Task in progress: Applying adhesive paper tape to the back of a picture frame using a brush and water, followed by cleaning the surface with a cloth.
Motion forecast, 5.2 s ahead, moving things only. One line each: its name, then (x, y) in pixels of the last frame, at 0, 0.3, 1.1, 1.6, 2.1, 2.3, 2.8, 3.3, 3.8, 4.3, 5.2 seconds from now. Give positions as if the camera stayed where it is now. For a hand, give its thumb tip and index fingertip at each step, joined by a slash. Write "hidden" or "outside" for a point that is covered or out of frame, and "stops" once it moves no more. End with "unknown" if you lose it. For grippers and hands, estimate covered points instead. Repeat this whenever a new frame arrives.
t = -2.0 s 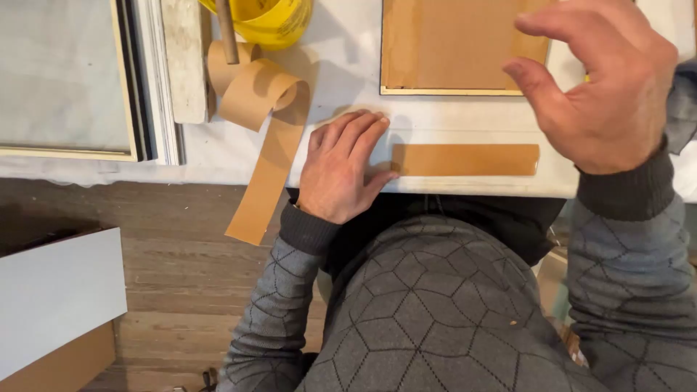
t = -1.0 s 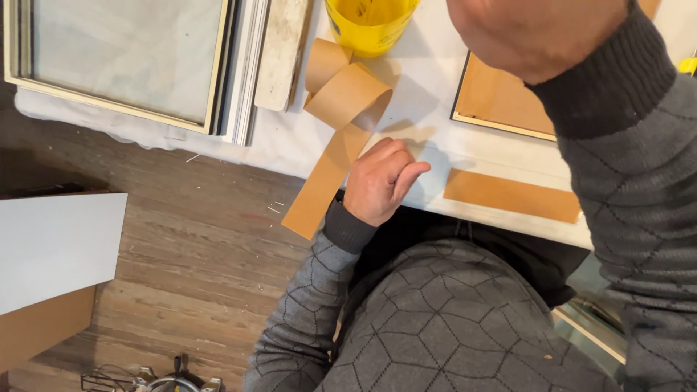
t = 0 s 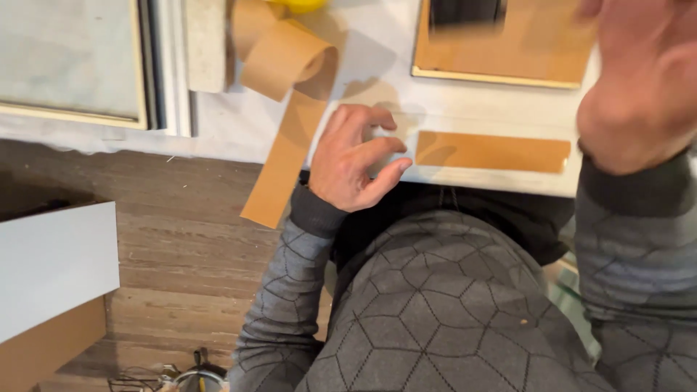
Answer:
foam brush with wooden handle: hidden (508, 165) (502, 154) (615, 175) (660, 178) (599, 169) (658, 174) (645, 193) (533, 158) (480, 149) (410, 149)
left hand: (405, 164)/(395, 154) (421, 181)/(412, 166) (421, 180)/(414, 168) (425, 182)/(420, 168) (412, 174)/(413, 159) (394, 151)/(384, 148) (385, 146)/(378, 148) (386, 145)/(378, 146) (356, 127)/(350, 140) (308, 124)/(328, 154) (303, 123)/(324, 152)

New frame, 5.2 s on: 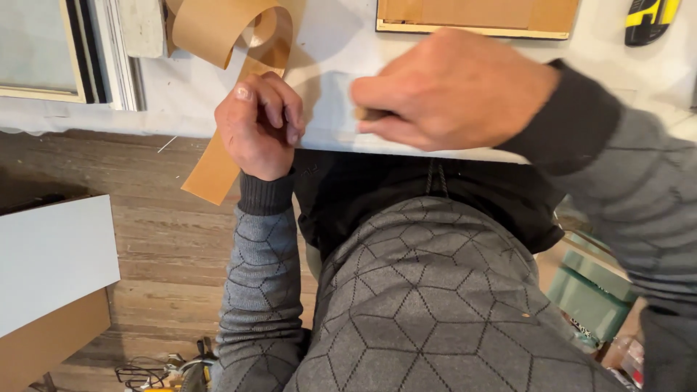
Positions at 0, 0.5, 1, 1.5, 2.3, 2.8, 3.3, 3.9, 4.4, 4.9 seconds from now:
foam brush with wooden handle: (364, 113) (476, 136) (558, 114) (652, 107) (374, 115) hidden hidden hidden outside outside
left hand: (239, 86)/(272, 121) (243, 87)/(276, 123) (251, 87)/(281, 121) (244, 89)/(277, 121) (238, 87)/(275, 120) (250, 86)/(282, 122) (249, 92)/(279, 127) (246, 80)/(275, 127) (249, 81)/(272, 120) (264, 90)/(273, 115)
right hand: (372, 134)/(391, 107) (476, 142)/(482, 134) (596, 107)/(605, 114) (658, 105)/(661, 102) (370, 134)/(394, 110) unknown

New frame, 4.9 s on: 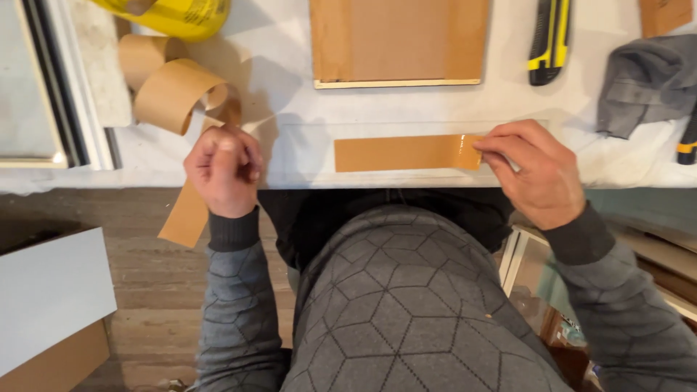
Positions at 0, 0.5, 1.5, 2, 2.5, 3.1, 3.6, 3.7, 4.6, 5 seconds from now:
cut strip of brown paper tape: (408, 152) (393, 152) (408, 66) stops
left hand: (225, 139)/(237, 158) (354, 207)/(329, 167) (319, 69)/(298, 68) (320, 66)/(293, 55) (323, 68)/(295, 55) (315, 71)/(315, 54) (319, 76)/(318, 58) (319, 75)/(318, 57) (325, 82)/(319, 56) (434, 162)/(426, 80)
right hand: (487, 155)/(482, 144) (463, 129)/(466, 112) (488, 62)/(489, 67) (490, 60)/(491, 71) (492, 62)/(495, 71) (486, 57)/(492, 66) stops

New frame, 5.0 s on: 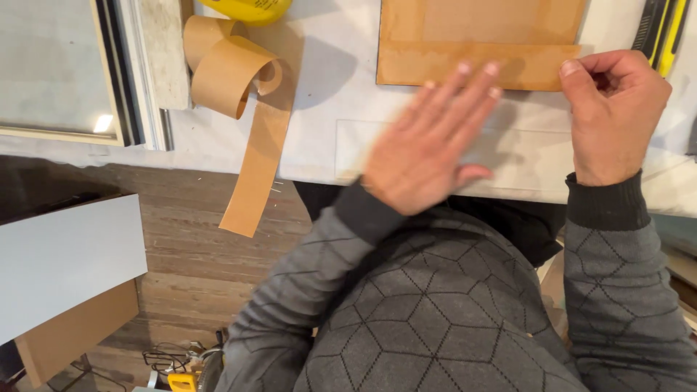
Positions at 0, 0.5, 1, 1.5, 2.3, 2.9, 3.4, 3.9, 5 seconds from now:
grey cloth: outside outside outside outside outside outside outside outside (620, 187)
left hand: (491, 173)/(496, 83) (430, 155)/(383, 73) (499, 186)/(488, 103) (506, 186)/(495, 104) (547, 190)/(542, 101) (514, 186)/(491, 141) (484, 189)/(473, 161) (605, 178)/(611, 106) (514, 177)/(548, 168)
right hand: (569, 64)/(576, 69) (568, 65)/(578, 70) (546, 81)/(575, 79) (562, 78)/(587, 73) (654, 112)/(677, 106) outside unknown

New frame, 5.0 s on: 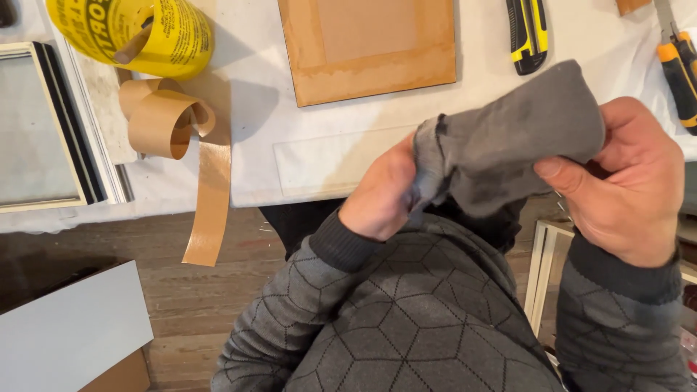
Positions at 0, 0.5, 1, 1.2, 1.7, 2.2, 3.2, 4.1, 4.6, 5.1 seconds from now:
grey cloth: (506, 142) (472, 150) (457, 168) (435, 155) (471, 124) (320, 77) (419, 52) (302, 115) (380, 113) (483, 62)
left hand: (410, 151)/(451, 139) (435, 183)/(448, 138) (433, 165)/(418, 150) (411, 152)/(414, 129) (321, 133)/(315, 110) (293, 85)/(264, 65) (258, 82)/(246, 62) (257, 66)/(245, 51) (276, 32)/(266, 37) (282, 69)/(264, 51)
right hand: (544, 167)/(568, 124) (505, 178)/(506, 138) (478, 163)/(493, 146) (443, 182)/(438, 145) (448, 129)/(478, 100) (321, 97)/(332, 49) (413, 65)/(432, 33) (309, 105)/(282, 102) (396, 107)/(363, 98) (480, 78)/(485, 47)

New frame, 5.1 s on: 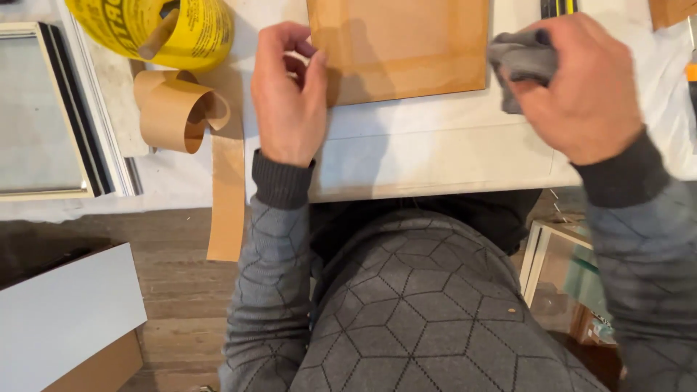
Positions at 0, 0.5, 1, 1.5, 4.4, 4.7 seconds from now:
picture frame with brown backing: (401, 46) (401, 46) (401, 46) (401, 46) outside hidden
grey cloth: (523, 63) (455, 62) (313, 86) (301, 95) outside outside
left hand: (317, 56)/(301, 37) (292, 78)/(276, 64) (298, 23)/(289, 26) (318, 19)/(306, 24) outside unknown
right hand: (520, 79)/(530, 48) (479, 56)/(460, 41) (375, 66)/(345, 58) (354, 85)/(325, 78) outside outside/(529, 15)

